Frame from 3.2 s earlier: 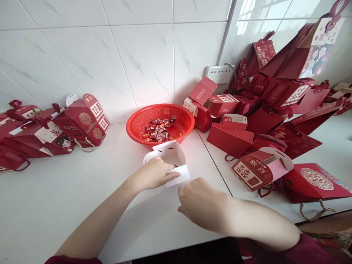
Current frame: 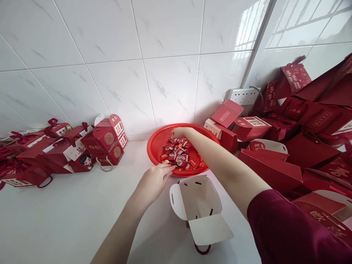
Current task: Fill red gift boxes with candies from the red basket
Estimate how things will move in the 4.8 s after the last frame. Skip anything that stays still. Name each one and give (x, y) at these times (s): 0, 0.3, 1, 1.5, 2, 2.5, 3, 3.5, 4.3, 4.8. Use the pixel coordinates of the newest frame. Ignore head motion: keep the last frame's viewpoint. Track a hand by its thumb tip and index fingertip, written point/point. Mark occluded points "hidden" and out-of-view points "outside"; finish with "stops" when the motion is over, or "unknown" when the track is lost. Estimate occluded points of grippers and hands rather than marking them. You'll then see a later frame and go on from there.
red candy packet with white label: hidden hidden (182, 138) (187, 175) (192, 179) (192, 178) (194, 177) (195, 206) stops
left hand: (170, 171)/(177, 168) (170, 171)/(178, 169) (170, 171)/(177, 167) (197, 191)/(197, 187) (199, 202)/(191, 211) (201, 201)/(196, 203) (186, 201)/(187, 199) (186, 196)/(187, 188) (175, 171)/(170, 172) (173, 171)/(169, 171)
right hand: (173, 141)/(174, 139) (171, 145)/(172, 143) (181, 144)/(182, 144) (204, 187)/(196, 181) (211, 188)/(206, 194) (210, 186)/(206, 192) (209, 180)/(206, 186) (210, 169)/(208, 172) (182, 170)/(176, 168) (177, 175)/(181, 170)

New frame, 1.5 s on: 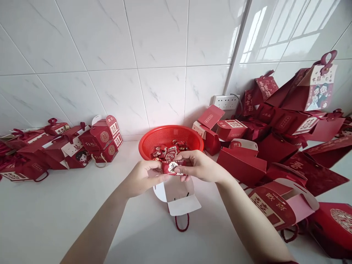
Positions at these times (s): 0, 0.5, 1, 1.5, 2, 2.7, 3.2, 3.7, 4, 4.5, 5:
red candy packet with white label: (171, 168) (174, 171) (175, 170) (177, 170) (177, 195) stops
red and gold wrapped candy: hidden hidden hidden hidden hidden hidden hidden hidden hidden (173, 161) (176, 168)
left hand: (171, 174)/(173, 172) (172, 182)/(166, 190) (173, 181)/(170, 184) (165, 186)/(167, 185) (166, 183)/(169, 177) (160, 164)/(156, 166) (159, 164)/(156, 165) (160, 164)/(157, 164) (159, 163)/(156, 165) (159, 153)/(163, 157) (175, 170)/(177, 168)
right hand: (175, 169)/(171, 167) (178, 169)/(177, 175) (178, 168)/(177, 174) (181, 166)/(179, 172) (186, 160)/(185, 163) (169, 165)/(164, 165) (164, 170)/(169, 166) (166, 159)/(167, 158) (166, 161)/(168, 160) (186, 159)/(182, 160) (190, 166)/(184, 166)

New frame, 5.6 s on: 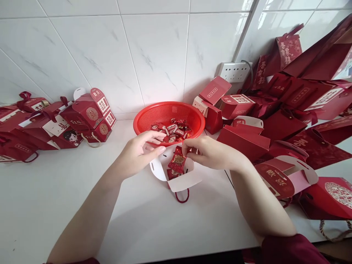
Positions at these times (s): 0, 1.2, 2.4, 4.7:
shiny red and gold wrapped candy: hidden hidden (161, 131) (174, 135)
left hand: (165, 146)/(166, 136) (146, 143)/(148, 141) (157, 136)/(159, 138) unknown
right hand: (191, 152)/(188, 157) (150, 137)/(150, 134) (167, 129)/(170, 132) (181, 131)/(175, 145)

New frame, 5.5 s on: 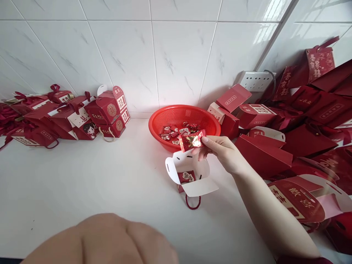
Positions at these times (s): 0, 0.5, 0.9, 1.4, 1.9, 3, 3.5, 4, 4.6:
red gift box with cord handle: (189, 175) (189, 175) (189, 175) (189, 175) (191, 172) (190, 171) (189, 172) (191, 174) (195, 185)
shiny red and gold wrapped candy: (192, 140) (188, 153) (192, 158) (195, 161) (195, 161) hidden hidden hidden hidden
right hand: (202, 138)/(195, 151) (199, 154)/(195, 162) (202, 156)/(196, 157) (201, 148)/(198, 148) (220, 159)/(210, 159) (203, 165)/(205, 164) (199, 169)/(194, 162) (203, 166)/(194, 167) (210, 162)/(203, 163)

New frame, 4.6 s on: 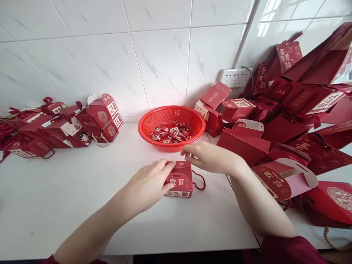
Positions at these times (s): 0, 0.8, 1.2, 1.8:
red gift box with cord handle: (179, 179) (180, 173) (152, 178) (101, 142)
left hand: (174, 181)/(177, 165) (186, 189)/(183, 163) (160, 189)/(154, 168) (102, 147)/(93, 128)
right hand: (187, 156)/(183, 158) (190, 160)/(189, 160) (165, 178)/(160, 175) (156, 185)/(145, 176)

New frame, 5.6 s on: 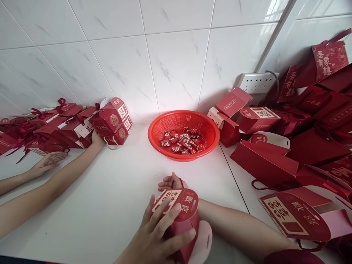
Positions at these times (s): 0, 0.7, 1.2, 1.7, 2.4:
red gift box with cord handle: (179, 222) (124, 170) (90, 84) (103, 87) (105, 94)
left hand: (172, 258)/(184, 239) (118, 171)/(118, 164) (100, 88)/(74, 81) (108, 90)/(88, 82) (117, 98)/(95, 92)
right hand: (171, 170)/(165, 180) (168, 176)/(162, 176) (163, 177)/(155, 181) (160, 179)/(154, 182) (159, 183)/(153, 183)

